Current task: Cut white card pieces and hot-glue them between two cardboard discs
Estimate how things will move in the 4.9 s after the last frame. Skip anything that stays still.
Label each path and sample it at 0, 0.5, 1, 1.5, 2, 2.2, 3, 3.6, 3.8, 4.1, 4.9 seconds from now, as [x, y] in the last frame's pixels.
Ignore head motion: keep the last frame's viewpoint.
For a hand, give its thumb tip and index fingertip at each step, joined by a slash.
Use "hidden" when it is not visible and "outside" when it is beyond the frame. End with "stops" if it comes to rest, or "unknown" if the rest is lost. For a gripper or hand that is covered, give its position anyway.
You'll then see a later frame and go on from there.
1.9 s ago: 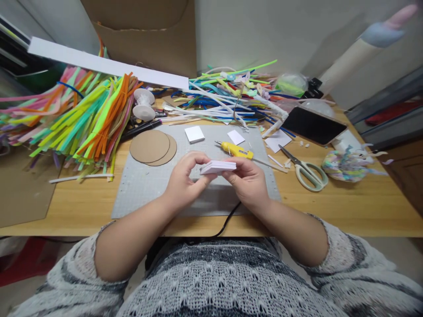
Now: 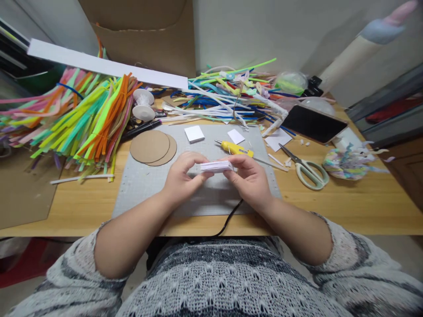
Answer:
yellow hot glue gun: [235, 150] [235, 150] [235, 150] [235, 150] [239, 155] [239, 155] [279, 124] [281, 125] [281, 124] [275, 132] [266, 134]
thick glued white card block: [215, 166] [217, 174] [202, 168] [201, 170] [189, 158] [186, 159] [218, 143] [218, 135] stops
white card square: [194, 133] [194, 133] [194, 133] [194, 133] [194, 133] [194, 133] [194, 133] [200, 131] [205, 148] [211, 180] [198, 154]
left hand: [213, 173]/[210, 166] [213, 176]/[213, 173] [204, 172]/[201, 171] [206, 173]/[204, 173] [185, 156]/[184, 152] [183, 155]/[181, 153] [215, 146]/[213, 143] [202, 140]/[195, 128] [208, 159]/[201, 146] [211, 193]/[211, 172] [201, 165]/[194, 142]
right hand: [222, 172]/[222, 163] [219, 177]/[215, 175] [220, 182]/[199, 164] [219, 187]/[197, 169] [233, 164]/[250, 174] [233, 166]/[245, 172] [262, 149]/[269, 140] [260, 146]/[266, 139] [255, 147]/[262, 141] [258, 146]/[258, 142] [250, 148]/[250, 144]

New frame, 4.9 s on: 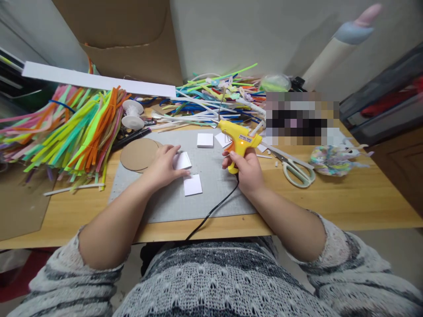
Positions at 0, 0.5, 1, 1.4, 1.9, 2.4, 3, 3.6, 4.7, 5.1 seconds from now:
yellow hot glue gun: [240, 139] [232, 149] [230, 151] [229, 151] [229, 155] [223, 168] [228, 162] [222, 172] stops
white card square: hidden hidden [184, 163] [184, 163] [182, 153] [189, 168] [186, 165] [183, 161] [178, 158] [177, 158]
white card square: [183, 160] [182, 160] [172, 152] [175, 146] [170, 145] stops
left hand: [189, 170]/[182, 149] [186, 169]/[182, 156] [178, 156]/[171, 145] [178, 150]/[176, 143] [182, 159]/[186, 150] [184, 169]/[196, 160] [178, 167]/[192, 157] [178, 166]/[189, 152] [175, 165]/[182, 148] [174, 164]/[183, 149]
right hand: [230, 152]/[232, 148] [225, 154]/[222, 161] [222, 158]/[220, 159] [220, 158]/[219, 159] [223, 164]/[218, 163] [220, 176]/[216, 183] [221, 168]/[223, 176] [215, 182]/[213, 179] stops

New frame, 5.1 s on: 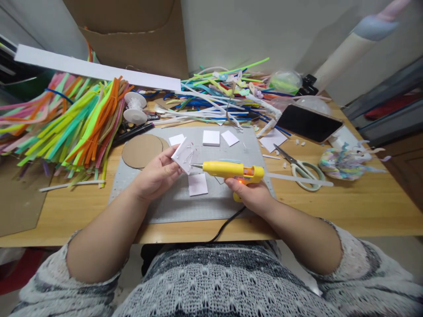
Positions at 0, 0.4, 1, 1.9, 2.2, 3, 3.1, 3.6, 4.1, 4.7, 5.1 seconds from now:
yellow hot glue gun: [233, 171] [236, 165] [247, 154] [244, 155] [244, 155] [226, 160] [224, 158] stops
white card square: [198, 184] [198, 184] [198, 184] hidden hidden hidden hidden [206, 181] [206, 181] [205, 181] hidden
white card square: [184, 156] [185, 157] [196, 175] [200, 183] [199, 183] [197, 178] [197, 175] [204, 180] [205, 180] stops
left hand: [182, 163]/[190, 146] [182, 165]/[192, 147] [199, 187]/[199, 167] [203, 194]/[199, 178] [203, 194]/[200, 179] [202, 189]/[199, 171] [201, 187]/[199, 168] [204, 194]/[204, 174] [203, 193]/[207, 175] [202, 193]/[207, 178] [206, 189]/[210, 179]
right hand: [223, 181]/[221, 177] [226, 172]/[223, 167] [239, 157]/[235, 162] [236, 156]/[233, 162] [236, 156]/[231, 163] [230, 160]/[227, 164] [229, 161]/[234, 170] [207, 194]/[202, 168] [205, 192]/[202, 172] [204, 192]/[201, 174] [205, 187]/[211, 175]

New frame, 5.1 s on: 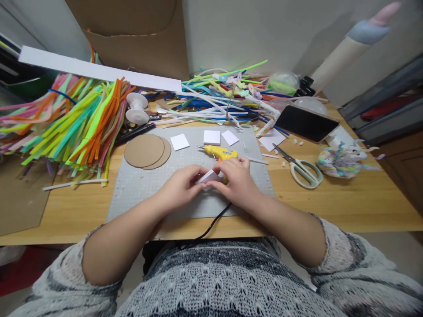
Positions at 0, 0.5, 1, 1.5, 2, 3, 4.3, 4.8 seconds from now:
white card square: [208, 177] [210, 179] [212, 175] [203, 179] [203, 179] [200, 182] [208, 184] [205, 183]
left hand: [208, 187]/[211, 177] [207, 182]/[208, 180] [208, 180]/[209, 174] [195, 181]/[195, 182] [196, 181]/[200, 182] [199, 186]/[201, 184] [206, 185]/[202, 183] [203, 185]/[204, 185]
right hand: [206, 185]/[212, 174] [211, 183]/[210, 182] [217, 177]/[214, 176] [209, 184]/[208, 180] [210, 183]/[208, 181] [206, 188]/[206, 179] [208, 187]/[208, 187] [210, 186]/[206, 186]

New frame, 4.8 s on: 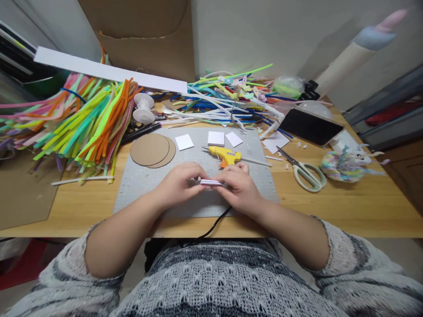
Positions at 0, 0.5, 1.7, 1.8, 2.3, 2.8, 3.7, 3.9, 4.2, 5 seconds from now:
yellow hot glue gun: [226, 156] [226, 156] [227, 158] [230, 153] [250, 145] [252, 152] [243, 166] [251, 160] [250, 159] [240, 170]
white card square: [184, 142] [184, 142] [184, 142] [184, 142] [185, 140] [204, 158] [208, 164] [206, 162] [204, 160] [203, 159]
left hand: [208, 185]/[208, 184] [209, 184]/[204, 184] [211, 195]/[209, 175] [210, 184]/[206, 166] [190, 147]/[184, 139] [194, 157]/[212, 154] [202, 166]/[216, 156] [200, 165]/[214, 156] [198, 162]/[210, 152] [200, 161]/[211, 150]
right hand: [214, 186]/[210, 186] [218, 181]/[215, 180] [226, 169]/[238, 176] [230, 166]/[236, 171] [251, 152]/[240, 159] [254, 162]/[239, 164] [236, 171]/[237, 180] [242, 165]/[244, 178] [240, 163]/[243, 175] [231, 176]/[229, 175]

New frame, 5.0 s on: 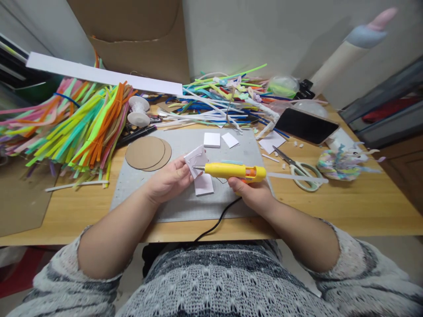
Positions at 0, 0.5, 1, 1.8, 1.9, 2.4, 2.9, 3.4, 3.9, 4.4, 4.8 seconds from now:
yellow hot glue gun: [235, 172] [241, 164] [234, 176] [237, 165] [237, 165] [227, 162] stops
white card square: [196, 162] [193, 161] [189, 158] [190, 159] [191, 158] [200, 176] [205, 183] stops
left hand: [193, 164]/[205, 152] [190, 164]/[202, 150] [187, 163]/[198, 148] [187, 164]/[198, 148] [187, 165]/[196, 147] [204, 185]/[200, 169] [208, 192]/[206, 176] [207, 194]/[207, 178] [209, 197]/[208, 174] [211, 193]/[210, 173] [210, 196]/[209, 174]
right hand: [225, 179]/[224, 177] [230, 170]/[228, 168] [225, 184]/[227, 185] [227, 171]/[227, 168] [228, 170]/[230, 169] [232, 163]/[226, 165] [238, 154]/[238, 165] [238, 154]/[236, 163] [236, 155]/[235, 165] [227, 169]/[225, 174] [211, 196]/[206, 174]

